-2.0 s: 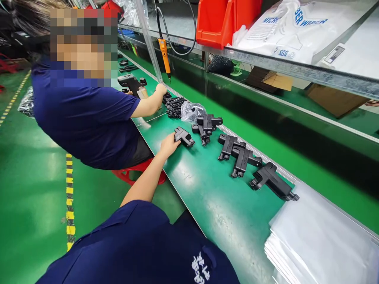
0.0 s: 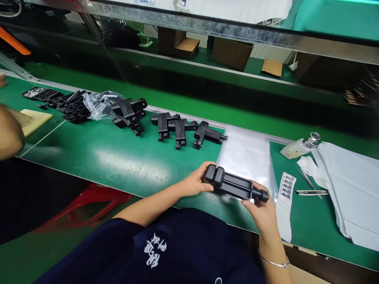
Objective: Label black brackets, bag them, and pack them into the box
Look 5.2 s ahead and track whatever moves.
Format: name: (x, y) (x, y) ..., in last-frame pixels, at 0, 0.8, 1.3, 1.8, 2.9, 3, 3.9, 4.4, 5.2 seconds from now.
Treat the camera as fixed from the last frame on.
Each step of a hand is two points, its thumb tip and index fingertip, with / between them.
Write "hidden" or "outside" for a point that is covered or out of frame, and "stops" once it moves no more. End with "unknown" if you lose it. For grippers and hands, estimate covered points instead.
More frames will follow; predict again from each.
black plastic bracket: (231, 183) (222, 182) (226, 184) (225, 181) (224, 178) (224, 177) (217, 171) (220, 172) (219, 168)
left hand: (215, 191)/(218, 169) (209, 177)/(212, 162) (218, 190)/(214, 167) (216, 173)/(213, 162) (212, 161)/(215, 159) (210, 160)/(214, 158) (202, 156)/(209, 155) (206, 161)/(211, 155) (204, 147)/(212, 157)
right hand: (242, 199)/(249, 183) (252, 201)/(252, 193) (256, 191)/(246, 190) (252, 193)/(248, 184) (243, 189)/(241, 187) (243, 188)/(240, 186) (237, 179)/(237, 173) (245, 178)/(240, 177) (219, 192)/(217, 190)

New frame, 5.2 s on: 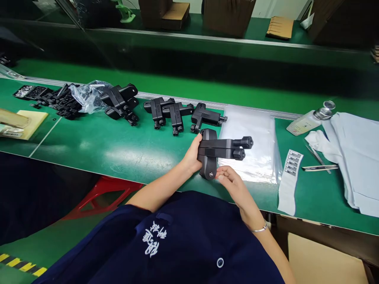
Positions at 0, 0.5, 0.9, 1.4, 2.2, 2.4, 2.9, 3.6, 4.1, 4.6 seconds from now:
black plastic bracket: (218, 150) (232, 158) (239, 168) (234, 167) (225, 162) (225, 164) (213, 170) (202, 155) stops
white strip of barcode labels: (290, 181) (290, 181) (290, 181) (290, 181) (290, 181) (290, 181) (290, 181) (290, 181) (289, 191) (281, 189)
left hand: (200, 130)/(210, 140) (216, 136)/(223, 142) (235, 172)/(238, 138) (227, 165)/(232, 140) (204, 153)/(214, 152) (206, 150)/(216, 153) (214, 144)/(225, 153) (240, 166)/(240, 161) (279, 187)/(286, 184) (278, 187)/(283, 185)
right hand: (219, 174)/(217, 172) (242, 175)/(247, 160) (253, 164)/(235, 159) (245, 174)/(237, 163) (242, 166)/(243, 158) (241, 169)/(245, 160) (228, 185)/(234, 166) (305, 209)/(305, 211) (290, 188)/(294, 190) (291, 188)/(289, 190)

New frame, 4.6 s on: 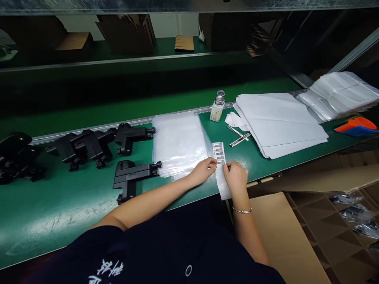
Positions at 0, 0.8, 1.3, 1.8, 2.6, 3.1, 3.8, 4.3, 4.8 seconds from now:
black plastic bracket: (133, 175) (133, 175) (133, 175) (134, 177) (132, 184) stops
white strip of barcode labels: (221, 169) (218, 174) (221, 159) (225, 156) stops
small barcode label: (220, 162) (219, 163) (220, 161) (186, 163) (143, 181) stops
left hand: (215, 168)/(218, 164) (222, 166)/(221, 165) (216, 146)/(221, 140) (124, 171)/(134, 162) (130, 177)/(138, 168) stops
right hand: (225, 164)/(226, 166) (227, 166)/(226, 166) (228, 160)/(226, 162) (188, 159)/(189, 164) (144, 174)/(146, 179) stops

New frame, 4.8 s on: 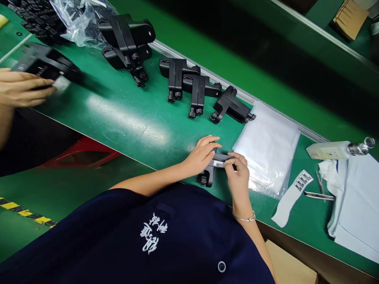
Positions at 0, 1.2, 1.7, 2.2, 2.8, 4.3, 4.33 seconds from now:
black plastic bracket: (213, 163) (219, 163) (220, 164) (216, 160) (268, 184) (303, 206) (303, 206)
small barcode label: (219, 163) hidden hidden (216, 163) (272, 192) hidden hidden
clear plastic bag: hidden hidden hidden (268, 149) (268, 149) (200, 149) (200, 150)
left hand: (212, 151)/(221, 149) (217, 183)/(227, 167) (217, 177)/(226, 168) (205, 153)/(207, 134) (262, 159)/(262, 156) (200, 177)/(204, 166) (201, 179)/(207, 164)
right hand: (227, 162)/(225, 167) (229, 169)/(230, 154) (229, 169)/(231, 155) (227, 172)/(232, 158) (276, 206)/(258, 190) (307, 222)/(274, 197) (307, 223)/(273, 198)

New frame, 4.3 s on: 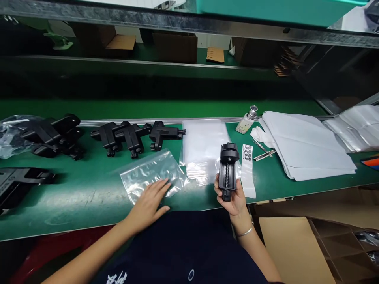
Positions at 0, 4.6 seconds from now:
left hand: (167, 202)/(170, 186) (135, 145)/(140, 142)

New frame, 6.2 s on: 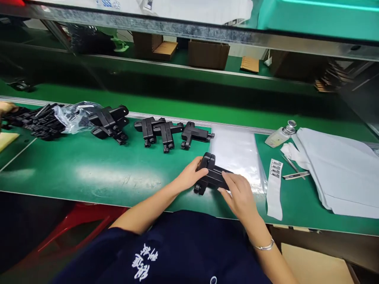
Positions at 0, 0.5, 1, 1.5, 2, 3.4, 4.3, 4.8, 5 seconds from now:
black plastic bracket: (213, 175) (218, 177) (219, 179) (226, 184) (225, 188) (215, 185) (213, 179) (212, 176) (215, 176)
left hand: (207, 169)/(207, 161) (210, 175)/(207, 162) (208, 170)/(209, 162) (215, 195)/(215, 173) (212, 197)/(219, 183) (202, 175)/(201, 167) (198, 162)/(203, 162) (198, 158)/(204, 160) (201, 163)/(205, 160)
right hand: (226, 187)/(226, 173) (244, 182)/(239, 181) (240, 191)/(242, 179) (236, 192)/(243, 178) (237, 194)/(243, 178) (236, 190)/(234, 183) (231, 185)/(227, 180) (230, 182)/(228, 175) (238, 178)/(235, 178)

